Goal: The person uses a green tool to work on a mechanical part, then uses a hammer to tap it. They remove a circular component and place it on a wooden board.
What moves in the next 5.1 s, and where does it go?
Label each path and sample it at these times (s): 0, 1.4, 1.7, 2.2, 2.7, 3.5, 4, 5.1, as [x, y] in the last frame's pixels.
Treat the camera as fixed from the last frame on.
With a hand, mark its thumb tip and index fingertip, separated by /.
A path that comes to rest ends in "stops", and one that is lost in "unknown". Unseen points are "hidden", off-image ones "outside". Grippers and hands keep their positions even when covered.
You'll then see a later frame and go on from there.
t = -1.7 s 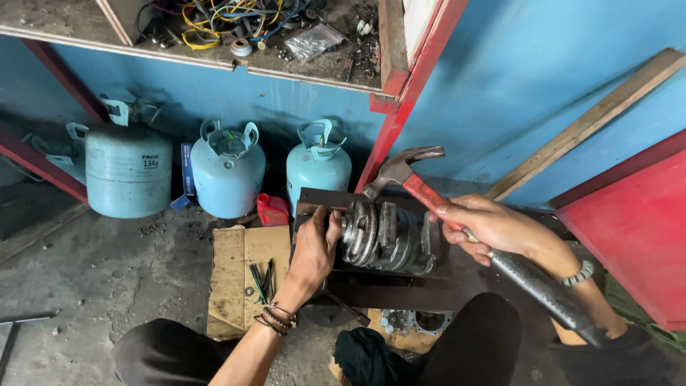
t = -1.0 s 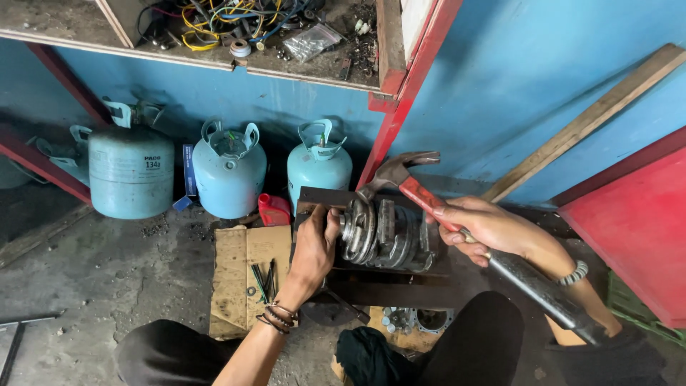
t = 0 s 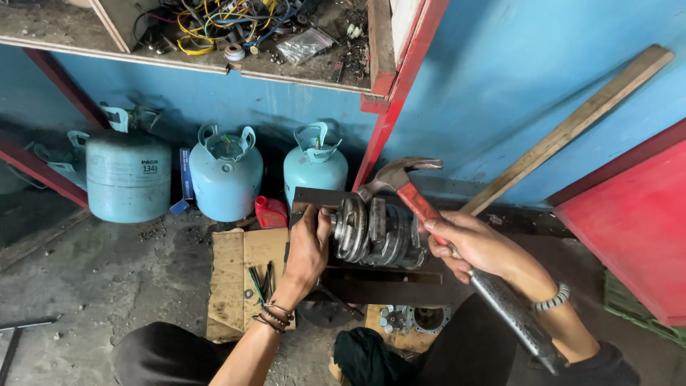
red-handled claw hammer: [463, 263] [447, 305] [466, 320] [458, 279] [428, 260] [427, 269] stops
left hand: [324, 208]/[330, 224] [344, 212]/[328, 201] [347, 230]/[348, 190] [347, 261]/[350, 189] [353, 271]/[358, 192] [343, 266]/[348, 201] [343, 262]/[339, 201] [329, 252]/[338, 192]
right hand: [429, 216]/[439, 232] [442, 291]/[432, 278] [461, 295]/[454, 288] [440, 255]/[442, 255] [411, 260]/[429, 231] [419, 261]/[444, 227] [408, 273]/[434, 215] [372, 264]/[396, 216]

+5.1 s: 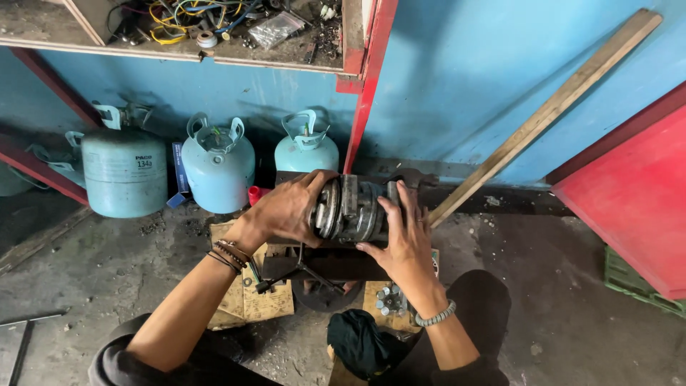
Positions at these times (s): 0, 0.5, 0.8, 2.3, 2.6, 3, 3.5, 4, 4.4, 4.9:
round silver compressor end cover: [324, 208] [304, 207] [299, 208] [233, 265] [231, 258] [179, 257] [201, 231] [268, 185] [293, 180] [297, 184]
left hand: [317, 235]/[324, 176] [304, 239]/[316, 174] [302, 242]/[306, 177] [248, 312]/[212, 220] [219, 290]/[207, 249] [158, 276]/[157, 255] [182, 248]/[182, 236] [244, 191]/[250, 179] [269, 175]/[276, 168] [275, 181]/[279, 171]
right hand: [359, 246]/[380, 196] [361, 248]/[379, 203] [360, 247]/[381, 202] [262, 278]/[253, 261] [256, 273]/[254, 257] [243, 284]/[244, 247] [305, 324]/[296, 304] [326, 327]/[316, 308] [331, 335]/[320, 315] [328, 343]/[320, 323]

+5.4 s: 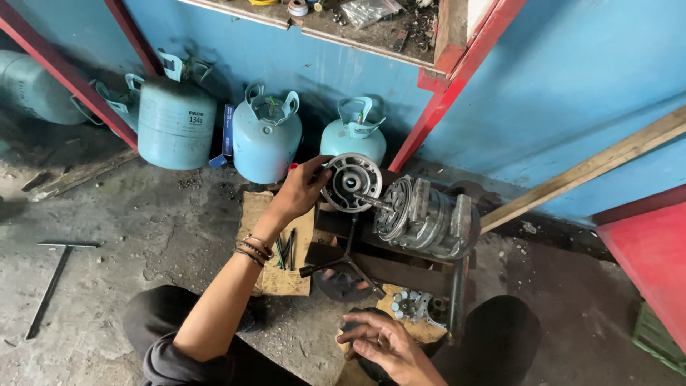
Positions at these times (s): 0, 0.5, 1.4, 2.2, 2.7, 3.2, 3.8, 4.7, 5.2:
metal compressor body: [426, 219] [426, 219] [425, 219] [426, 216] [431, 215] [429, 215] [434, 215] [455, 217] [466, 222]
dark perforated gasket disc: [392, 208] [392, 208] [392, 208] [397, 208] [411, 207] [423, 204] [434, 208] [444, 205] [446, 206]
left hand: [328, 175]/[331, 159] [328, 183]/[327, 159] [360, 212]/[357, 194] [370, 186]/[362, 206] [396, 189]/[380, 206] [430, 180]/[405, 190] [455, 188]/[431, 191] [439, 252]/[430, 166] [437, 250]/[425, 170]
right hand: [354, 343]/[344, 322] [355, 340]/[343, 319] [461, 256]/[484, 231] [448, 216]/[465, 207] [464, 217]/[470, 205] [457, 210]/[456, 196] [453, 227]/[448, 221] [473, 233]/[474, 216] [450, 247]/[470, 181]

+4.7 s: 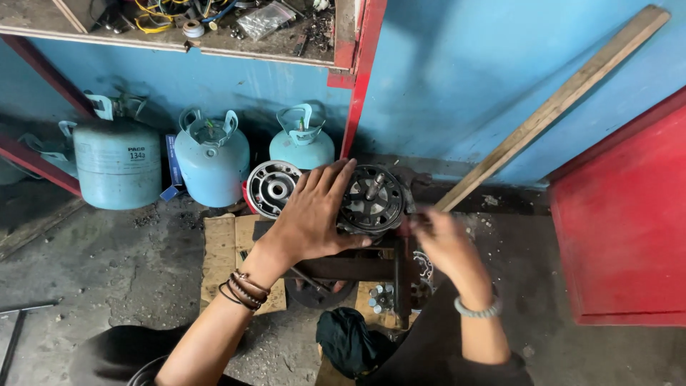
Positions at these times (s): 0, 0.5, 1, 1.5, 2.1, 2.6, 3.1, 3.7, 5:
metal compressor body: [368, 209] [381, 214] [355, 222] stops
left hand: [376, 244]/[355, 162] [374, 243]/[354, 167] [372, 244]/[355, 167] [369, 238]/[354, 174] [370, 237]/[355, 174] [370, 233]/[357, 166] [372, 227]/[360, 154] [372, 218]/[359, 156] [357, 195]/[352, 156]
right hand: [418, 219]/[419, 202] [386, 237]/[399, 170] [388, 241]/[393, 172] [391, 237]/[398, 178] [390, 236]/[395, 180] [392, 234]/[399, 175] [398, 228]/[408, 162] [392, 225]/[405, 158] [390, 219]/[391, 208]

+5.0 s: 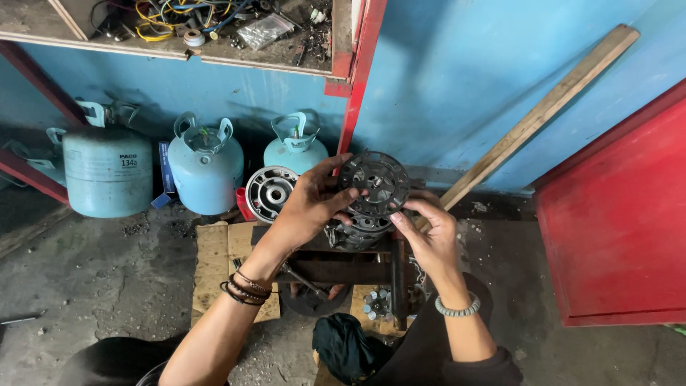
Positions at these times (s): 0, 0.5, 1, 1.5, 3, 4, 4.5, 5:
dark perforated gasket disc: [374, 184] [374, 175] [342, 175] [321, 178] [294, 188] [318, 189] [312, 184] [302, 193]
left hand: [359, 192]/[353, 155] [353, 184]/[349, 145] [320, 185]/[314, 149] [295, 180]/[294, 156] [272, 192]/[269, 187] [295, 194]/[298, 189] [287, 187]/[291, 181] [279, 201]/[282, 194]
right hand: [389, 217]/[390, 206] [379, 226]/[374, 222] [406, 206]/[400, 199] [435, 190]/[419, 181] [385, 204]/[399, 184] [392, 189]/[393, 181] [392, 205]/[391, 182] [401, 210]/[397, 185]

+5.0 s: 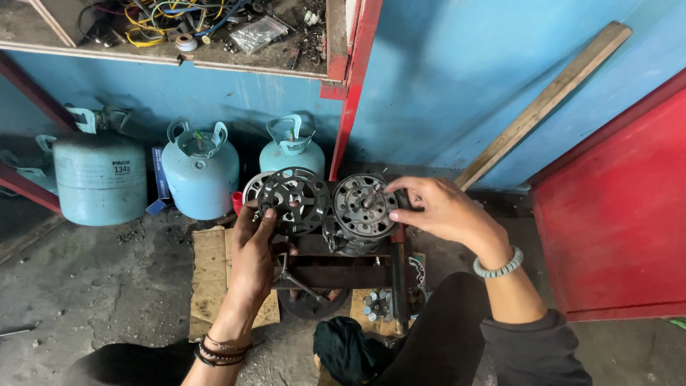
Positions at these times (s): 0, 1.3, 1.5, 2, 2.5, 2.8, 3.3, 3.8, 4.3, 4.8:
dark perforated gasket disc: [294, 200] [294, 208] [297, 208] [298, 208] [318, 198] [332, 196] [330, 191] stops
left hand: [270, 209]/[274, 201] [270, 218]/[271, 210] [272, 218]/[275, 210] [272, 218]/[276, 210] [293, 204]/[299, 198] [309, 204]/[313, 196] stops
right hand: [394, 215]/[389, 190] [389, 223]/[399, 201] [391, 222]/[399, 199] [391, 227]/[399, 202] [393, 226]/[397, 203] [392, 226]/[398, 203] [391, 225]/[396, 204] [403, 202]/[399, 191] [404, 205]/[396, 194] [398, 196]/[397, 191]

